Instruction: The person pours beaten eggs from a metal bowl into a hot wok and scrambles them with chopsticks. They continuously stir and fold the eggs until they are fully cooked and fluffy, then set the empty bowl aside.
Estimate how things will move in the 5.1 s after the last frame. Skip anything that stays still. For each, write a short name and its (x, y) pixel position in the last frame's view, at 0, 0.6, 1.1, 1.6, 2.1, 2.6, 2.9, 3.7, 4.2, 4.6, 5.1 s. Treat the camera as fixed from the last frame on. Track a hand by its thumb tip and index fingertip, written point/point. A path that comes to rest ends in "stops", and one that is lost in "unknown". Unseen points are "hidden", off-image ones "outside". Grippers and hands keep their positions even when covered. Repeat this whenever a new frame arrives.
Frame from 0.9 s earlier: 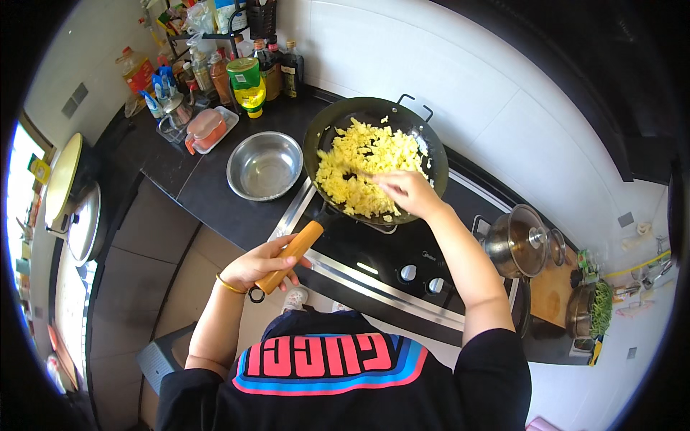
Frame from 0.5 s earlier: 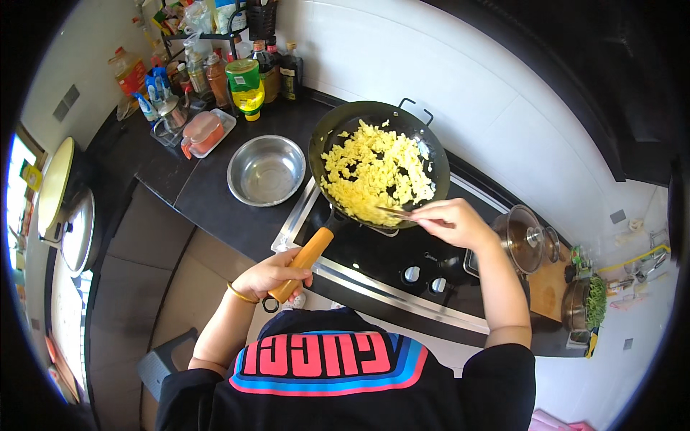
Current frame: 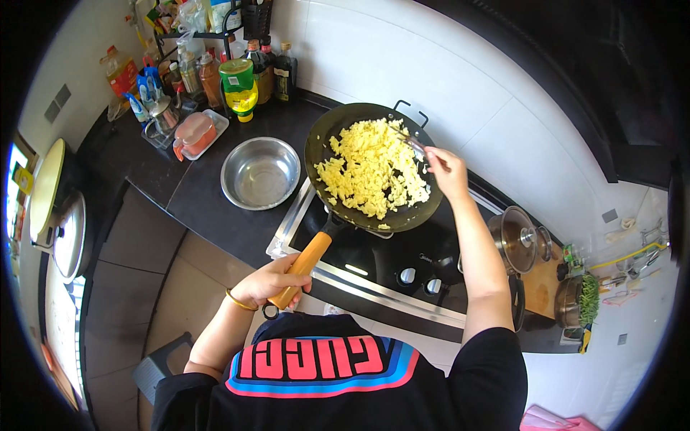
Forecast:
brown wooden chopsticks: (417, 145) (444, 167) (442, 206) (413, 214) (410, 216) (377, 187) (371, 223) (389, 219) (418, 180) (406, 165) (438, 179)
yellow scrambled eggs: (372, 168) (373, 175) (371, 177) (371, 176) (375, 177) (374, 173) (379, 175) (387, 174) (379, 175) stops
right hand: (429, 153)/(426, 148) (453, 174)/(450, 167) (452, 209)/(447, 205) (422, 220)/(416, 218) (423, 225)/(417, 220) (384, 198)/(378, 191) (388, 238)/(378, 231) (401, 230)/(398, 224) (417, 183)/(418, 186) (411, 171)/(407, 168) (451, 185)/(448, 179)

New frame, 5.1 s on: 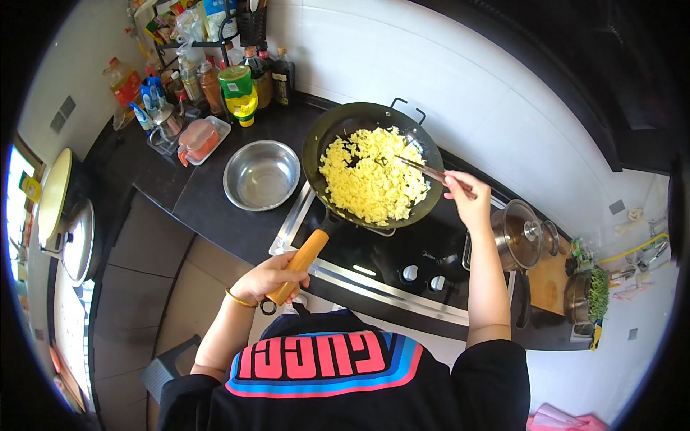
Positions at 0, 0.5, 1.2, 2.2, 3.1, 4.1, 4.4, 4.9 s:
brown wooden chopsticks: (434, 173) (449, 205) (477, 233) (464, 231) (465, 232) (339, 217) (297, 216) (412, 388)
stainless steel bowl: (261, 176) (261, 176) (261, 176) (261, 176) (261, 176) (251, 169) (229, 170) (358, 313)
left hand: (305, 272)/(313, 260) (306, 273)/(313, 259) (307, 271)/(313, 262) (312, 272)/(318, 263) (312, 272)/(318, 263) (236, 199)/(244, 201) (210, 207)/(218, 202) (289, 327)/(300, 305)
right hand: (448, 179)/(445, 173) (468, 205)/(462, 203) (514, 236)/(506, 236) (482, 243)/(478, 234) (487, 245)/(482, 235) (389, 245)/(384, 237) (348, 244)/(345, 232) (438, 413)/(441, 399)

